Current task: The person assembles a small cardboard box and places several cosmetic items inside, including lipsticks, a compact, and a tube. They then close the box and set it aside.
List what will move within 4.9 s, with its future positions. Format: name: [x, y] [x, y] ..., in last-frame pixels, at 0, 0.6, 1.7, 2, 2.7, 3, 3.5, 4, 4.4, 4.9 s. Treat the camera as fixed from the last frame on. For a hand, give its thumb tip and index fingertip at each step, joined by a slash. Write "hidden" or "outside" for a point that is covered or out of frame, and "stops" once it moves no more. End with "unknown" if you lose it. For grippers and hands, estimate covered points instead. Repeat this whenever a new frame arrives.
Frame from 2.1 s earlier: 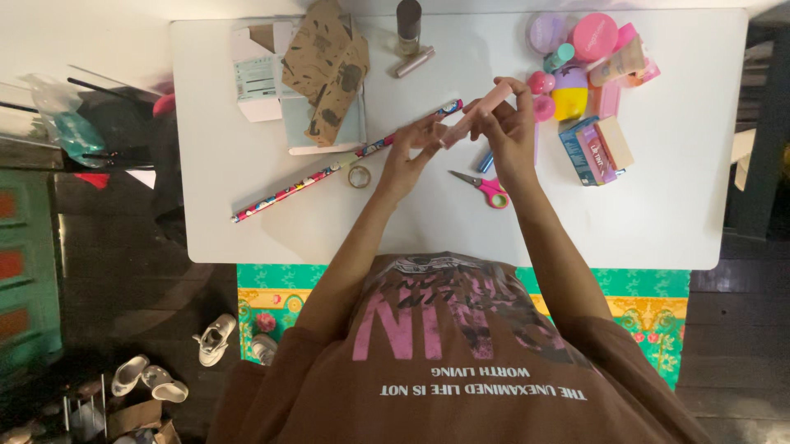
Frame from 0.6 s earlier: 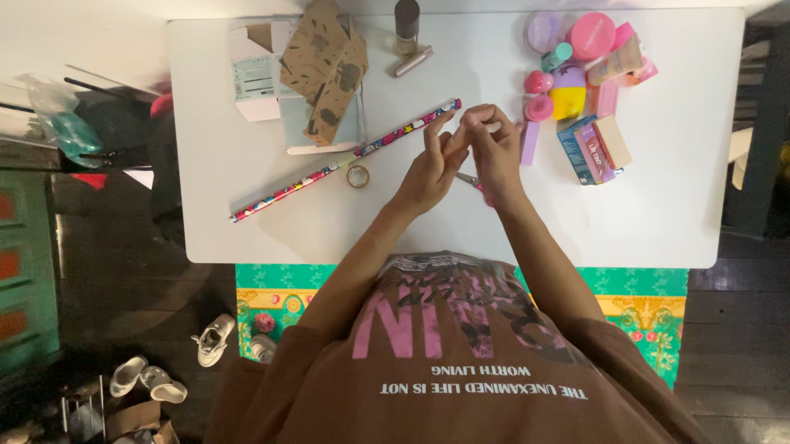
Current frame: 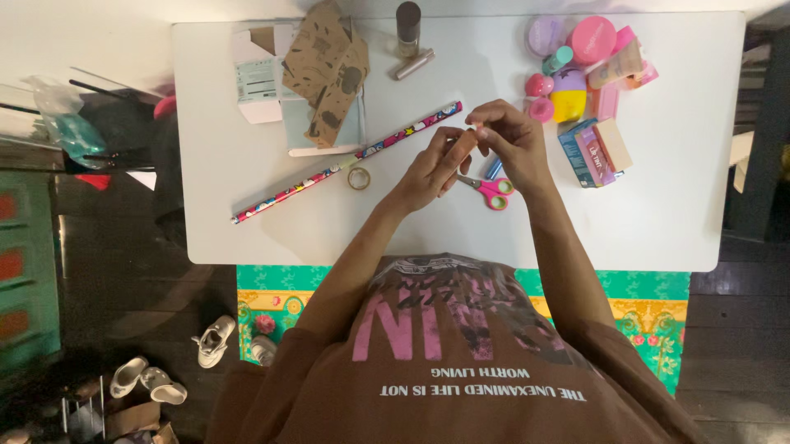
slim peach cosmetic carton: [462, 148] [472, 171] [475, 138] [488, 145] [639, 153] [645, 150] [646, 151] [627, 159] [642, 155] [616, 160]
stack of soap boxes (blue, purple, cream): [595, 153] [595, 153] [595, 153] [595, 153] [595, 153] [595, 153] [600, 163] [607, 154] [623, 153] [602, 156]
left hand: [460, 145]/[469, 141] [470, 171]/[475, 165] [443, 138]/[446, 117] [454, 149]/[456, 131] [607, 134]/[619, 115] [619, 131]/[632, 113] [603, 153]/[673, 119] [595, 155]/[635, 128] [592, 166]/[636, 107] [412, 154]/[402, 130]
right hand: [478, 128]/[475, 120] [491, 166]/[485, 161] [501, 157]/[503, 133] [517, 158]/[520, 137] [639, 181]/[673, 167] [642, 181]/[675, 166] [617, 175]/[689, 136] [616, 179]/[663, 141] [638, 170]/[693, 116] [517, 100]/[522, 73]

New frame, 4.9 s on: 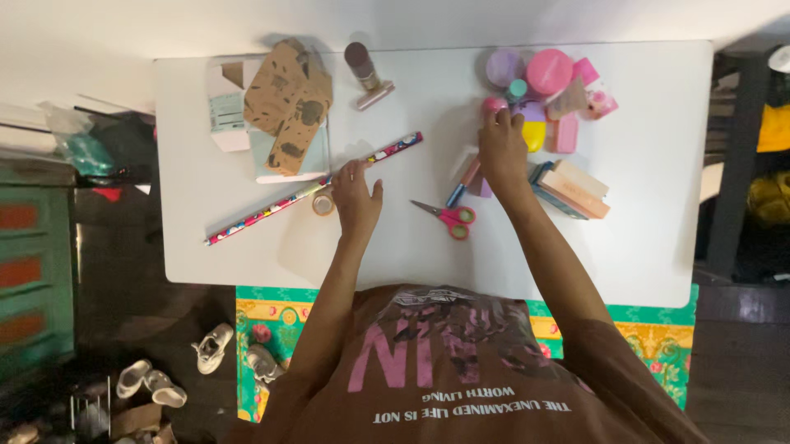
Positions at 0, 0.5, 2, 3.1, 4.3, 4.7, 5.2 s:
brown patterned cardboard box: [288, 102] [288, 102] [320, 121] [436, 189] [435, 197] stops
blue and pink lip gloss tube: [463, 181] [458, 190] [389, 144] stops
left hand: [380, 183]/[369, 161] [385, 160]/[381, 134] [337, 154]/[291, 118] [439, 207]/[430, 154] [442, 218]/[417, 163] [435, 214]/[428, 169] [428, 210]/[422, 174]
right hand: [483, 132]/[486, 108] [465, 194]/[463, 176] [403, 202]/[394, 171] [449, 196]/[452, 157] [444, 182]/[459, 167] [432, 184]/[442, 152] [427, 207]/[429, 176]

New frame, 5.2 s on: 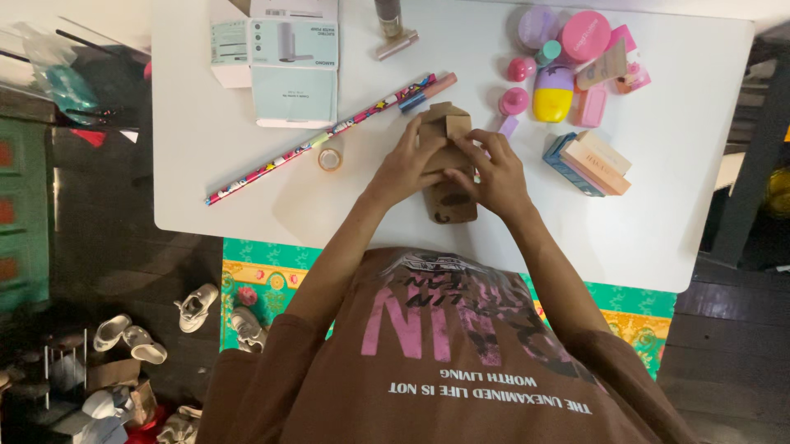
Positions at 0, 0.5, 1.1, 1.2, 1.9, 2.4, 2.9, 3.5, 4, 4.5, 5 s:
brown patterned cardboard box: [449, 163] [449, 165] [444, 169] [443, 169] [440, 172] [434, 153] [427, 153] [434, 150] [432, 150] [428, 146] [431, 141]
left hand: [445, 177]/[444, 138] [449, 179]/[445, 134] [445, 184]/[446, 146] [444, 186]/[444, 147] [442, 184]/[439, 141] [458, 174]/[430, 115] [452, 174]/[433, 125] [439, 183]/[443, 148] [443, 181]/[430, 134] [443, 176]/[435, 116] [444, 171]/[420, 99]
right hand: [449, 172]/[458, 137] [451, 175]/[462, 139] [448, 177]/[465, 143] [462, 146]/[479, 118] [451, 162]/[453, 137] [447, 149]/[451, 122] [442, 152]/[453, 130] [451, 152]/[455, 141] [447, 149]/[459, 138] [451, 144]/[461, 119] [454, 140]/[465, 99]

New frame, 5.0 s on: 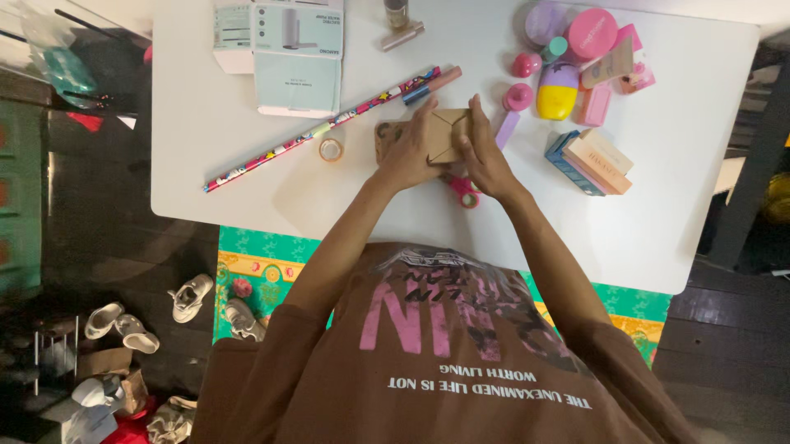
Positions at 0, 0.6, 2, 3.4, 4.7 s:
brown patterned cardboard box: [439, 137] [468, 126] [457, 140] [457, 123] [452, 128]
left hand: [451, 168]/[430, 95] [473, 161]/[473, 102] [422, 118]/[421, 100] [438, 132]/[410, 94] [444, 141]/[442, 93]
right hand: [462, 137]/[476, 97] [508, 108]/[486, 92] [485, 150]/[474, 136] [446, 164]/[449, 157] [447, 166]/[474, 103]

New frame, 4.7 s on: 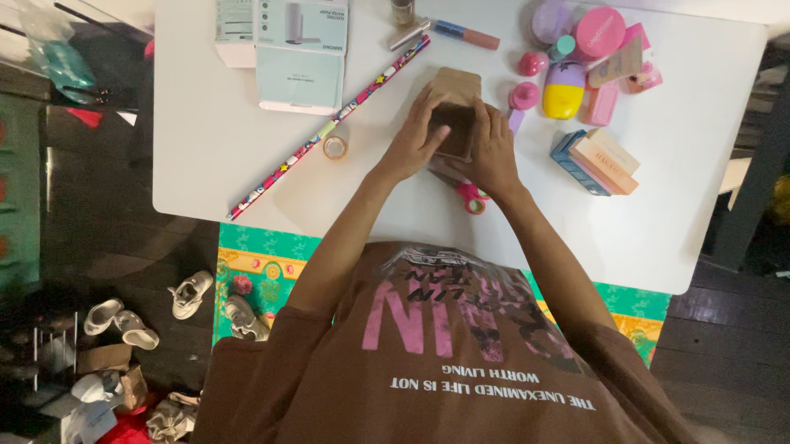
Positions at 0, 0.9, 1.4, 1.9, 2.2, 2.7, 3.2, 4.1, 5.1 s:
brown patterned cardboard box: [453, 123] [450, 128] [456, 133] [451, 126] [456, 127] [456, 131] [465, 134] [456, 128] [463, 129]
pink round-capped bottle: [523, 96] [523, 96] [523, 96] [523, 96] [523, 96] [523, 96] [523, 100] [471, 122] [460, 124]
left hand: [444, 137]/[443, 88] [456, 163]/[432, 95] [459, 160]/[440, 105] [451, 150]/[443, 92] [455, 154]/[450, 99] [453, 157]/[451, 103] [456, 160]/[452, 99] [458, 156]/[449, 98] [454, 158]/[448, 94]
right hand: [448, 162]/[476, 98] [450, 163]/[465, 99] [452, 161]/[475, 106] [463, 105]/[469, 84] [475, 109]/[477, 88] [471, 121]/[485, 94] [514, 100]/[530, 85] [468, 136]/[468, 121] [505, 128]/[530, 110]

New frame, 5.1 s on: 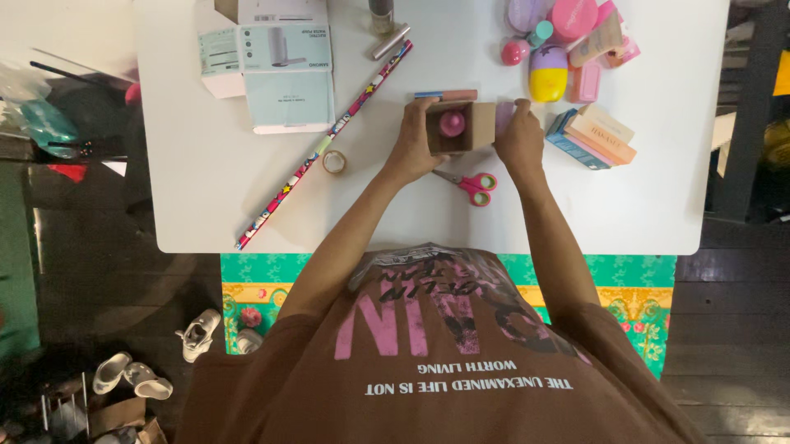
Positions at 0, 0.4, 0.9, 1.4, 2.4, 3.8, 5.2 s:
brown patterned cardboard box: [456, 127] [454, 125] [447, 122] [445, 124] [442, 128] [439, 130] [451, 131]
slim lilac cosmetic carton: [504, 120] [514, 100] [438, 134] [436, 142] [447, 146] [438, 146] hidden
right hand: [497, 119]/[519, 98] [524, 102]/[513, 87] [448, 143]/[453, 128] [455, 141]/[451, 139] [459, 141]/[457, 140] [456, 131]/[461, 129] [443, 139]/[446, 129]

